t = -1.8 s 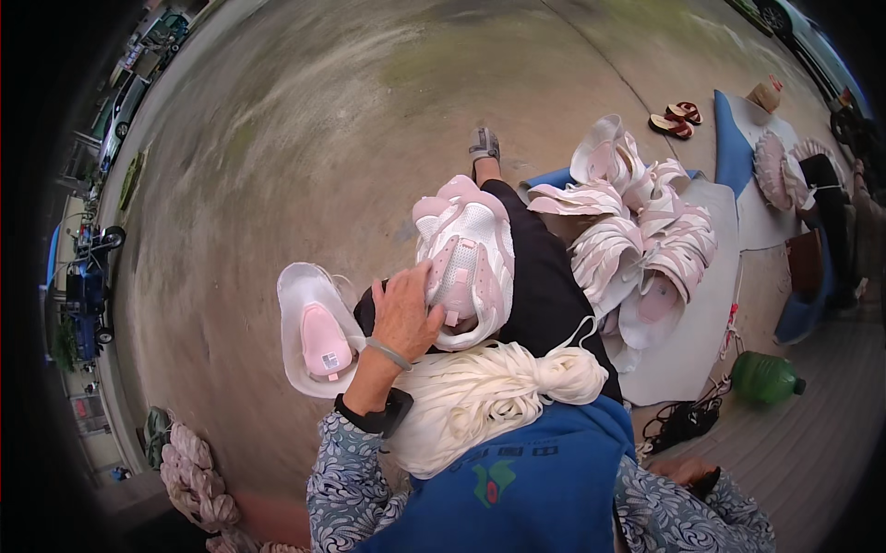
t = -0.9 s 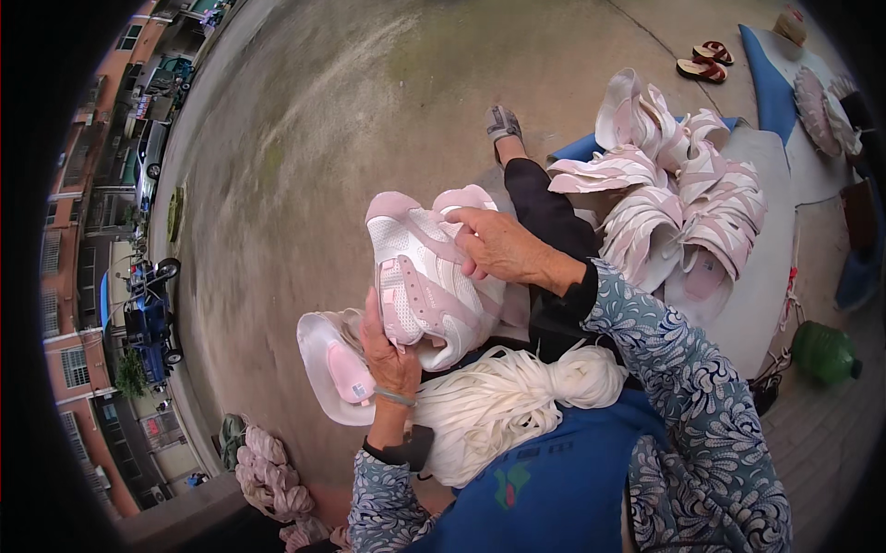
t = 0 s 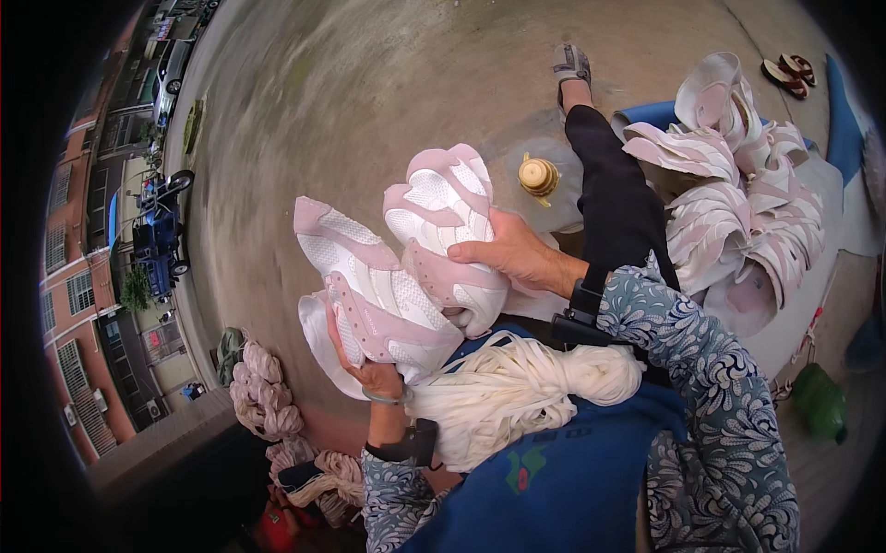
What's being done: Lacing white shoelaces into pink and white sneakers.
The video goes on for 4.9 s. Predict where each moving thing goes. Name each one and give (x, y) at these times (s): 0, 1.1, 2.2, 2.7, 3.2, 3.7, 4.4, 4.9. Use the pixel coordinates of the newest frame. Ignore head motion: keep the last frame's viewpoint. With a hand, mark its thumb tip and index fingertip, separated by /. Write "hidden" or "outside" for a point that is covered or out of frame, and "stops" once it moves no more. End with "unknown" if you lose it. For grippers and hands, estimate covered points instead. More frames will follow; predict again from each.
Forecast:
pink and white sneaker upper: (371, 297) (523, 226) (530, 234) (525, 225) (535, 223) (537, 224) (539, 228) (541, 233)
stack of pink and white sneaker uppers: (446, 232) (548, 131) (512, 141) (518, 136) (536, 120) (532, 127) (534, 123) (532, 116)
left hand: (354, 328)/(335, 302) (469, 243)/(450, 225) (503, 267)/(501, 234) (483, 152)/(479, 153) (509, 132)/(505, 127) (552, 271)/(520, 201) (559, 279)/(530, 209) (528, 284)/(526, 228)
right hand: (452, 254)/(446, 222) (578, 186)/(584, 170) (577, 262)/(572, 211) (580, 268)/(545, 217) (571, 276)/(565, 206) (586, 239)/(571, 209) (594, 244)/(584, 221) (584, 260)/(576, 233)

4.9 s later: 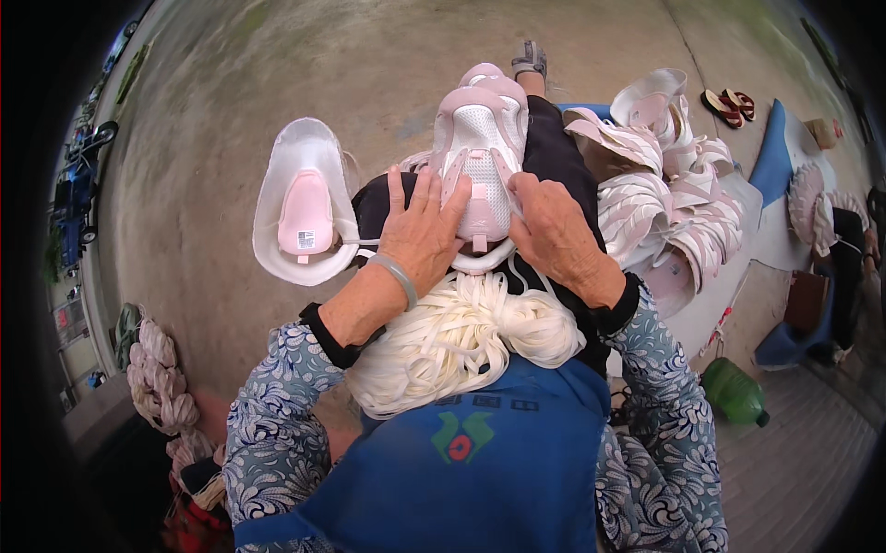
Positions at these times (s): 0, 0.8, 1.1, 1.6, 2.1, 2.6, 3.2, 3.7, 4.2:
bundle of white shoelaces: (464, 336) (504, 349) (511, 324) (498, 307) (490, 297) (487, 301) (499, 313) (488, 323) (485, 341)
single white shoelace: hidden hidden hidden hidden hidden hidden (654, 327) (746, 323) (520, 232)
left hand: (456, 241)/(465, 181) (536, 405)/(563, 333) (545, 363)/(566, 301) (576, 353)/(597, 310) (577, 348)/(596, 307) (573, 355)/(587, 317) (581, 355)/(598, 319) (595, 360)/(616, 311) (537, 244)/(561, 274)
right hand: (519, 218)/(516, 189) (626, 377)/(619, 347) (647, 342)/(648, 319) (631, 339)/(638, 325) (624, 334)/(628, 327) (620, 342)/(622, 333) (669, 326)/(665, 328) (850, 318)/(847, 310) (557, 321)/(574, 226)

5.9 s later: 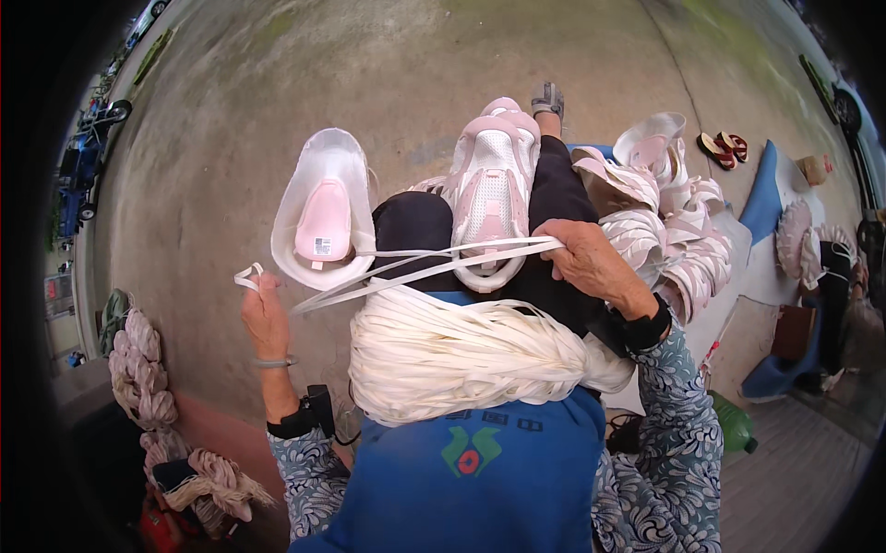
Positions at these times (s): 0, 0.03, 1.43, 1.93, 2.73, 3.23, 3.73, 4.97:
single white shoelace: (422, 271) (420, 273) (446, 229) (445, 237) (469, 260) (448, 260) (462, 256) (445, 263)
left hand: (268, 274)/(278, 284) (266, 272)/(275, 282) (445, 223)/(458, 229) (461, 253)/(467, 242) (434, 267)/(459, 278) (466, 262)/(482, 267) (469, 168)/(463, 171) (489, 162)/(487, 168)
right hand: (542, 242)/(533, 242) (543, 244)/(533, 245) (516, 251)/(523, 225) (510, 248)/(513, 275) (567, 194)/(560, 198) (522, 191)/(523, 187) (519, 184)/(525, 182) (506, 182)/(514, 187)

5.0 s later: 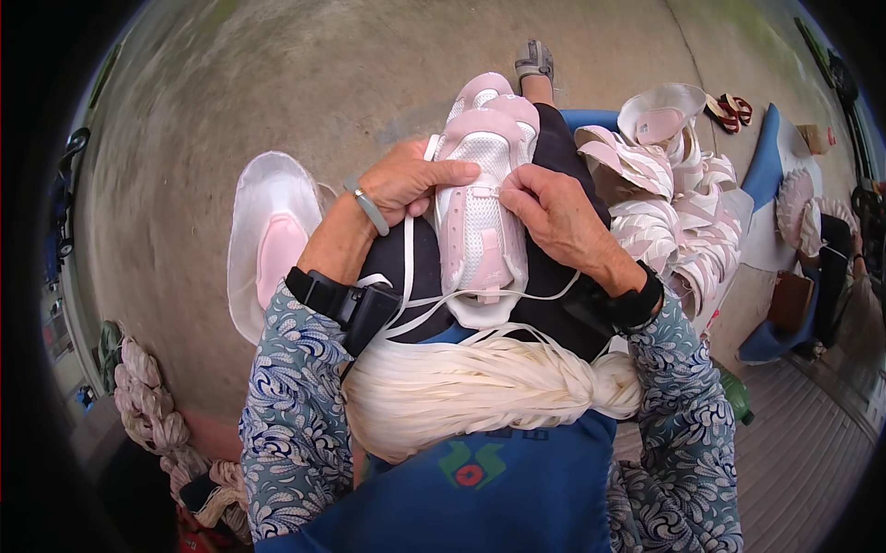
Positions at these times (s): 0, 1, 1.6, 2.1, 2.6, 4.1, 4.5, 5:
left hand: (480, 168)/(475, 168) (472, 164)/(471, 169) (469, 164)/(468, 167) (469, 162)/(472, 165) (469, 159)/(474, 163) (472, 158)/(473, 167) (472, 156)/(473, 166) (453, 185)/(441, 174)
right hand: (503, 192)/(512, 193) (500, 189)/(505, 193) (492, 193)/(503, 195) (497, 188)/(508, 193) (498, 190)/(503, 198) (506, 190)/(509, 187) (492, 193)/(498, 193) (541, 185)/(548, 175)

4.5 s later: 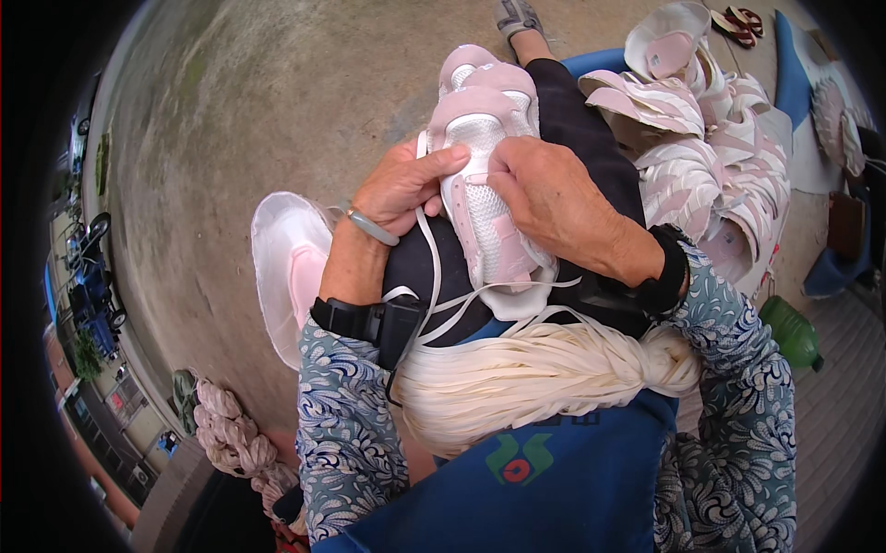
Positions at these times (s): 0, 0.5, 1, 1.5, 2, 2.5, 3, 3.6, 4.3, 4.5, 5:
single white shoelace: (461, 299) (461, 296) (485, 288) (490, 289) (484, 289) (478, 292) stops
left hand: (463, 144)/(471, 152) (451, 181)/(436, 172) (478, 177)/(469, 160) (462, 184)/(459, 168) (457, 187)/(458, 180) (465, 197)/(446, 177) (467, 185)/(470, 176) (449, 189)/(440, 164) (462, 183)/(458, 175) (455, 182)/(450, 173) (458, 196)/(457, 186)
right hand: (495, 178)/(503, 175) (543, 157)/(548, 143) (555, 175)/(556, 164) (554, 181)/(557, 175) (543, 179)/(545, 176) (522, 185)/(524, 177) (506, 185)/(515, 174) (499, 183)/(507, 173) (504, 187)/(502, 173) (506, 185)/(504, 172) (501, 191)/(508, 170)

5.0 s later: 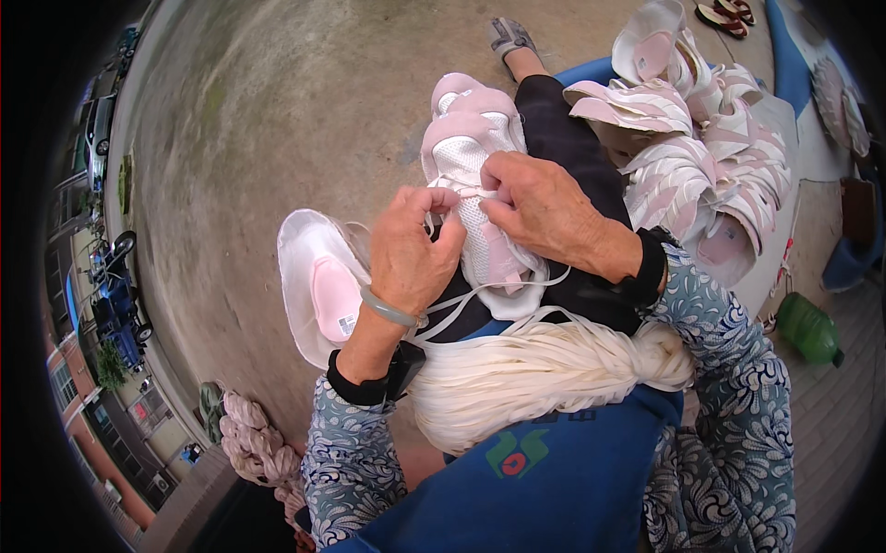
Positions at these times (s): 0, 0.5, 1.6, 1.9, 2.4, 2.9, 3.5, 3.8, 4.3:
pink and white sneaker upper: (482, 224) (485, 224) (482, 220) (486, 199) (486, 199) (486, 199) (486, 199) (486, 199) (490, 210)
single white shoelace: (471, 293) (472, 291) (453, 300) (431, 300) (447, 295) (435, 308) (421, 346) (398, 333) hidden
left hand: (452, 210)/(451, 201) (453, 201)/(450, 193) (432, 224)/(424, 220) (409, 222)/(415, 201) (401, 297)/(432, 282) (466, 342)/(478, 312) (494, 338)/(514, 311) (310, 424)/(364, 414) unknown
right hand: (491, 203)/(496, 184) (493, 203)/(499, 184) (473, 215)/(450, 191) (451, 260)/(454, 264) (462, 299)/(446, 279) (487, 313)/(464, 292) (497, 342)/(479, 321) (525, 263)/(508, 230) (531, 254)/(538, 228)

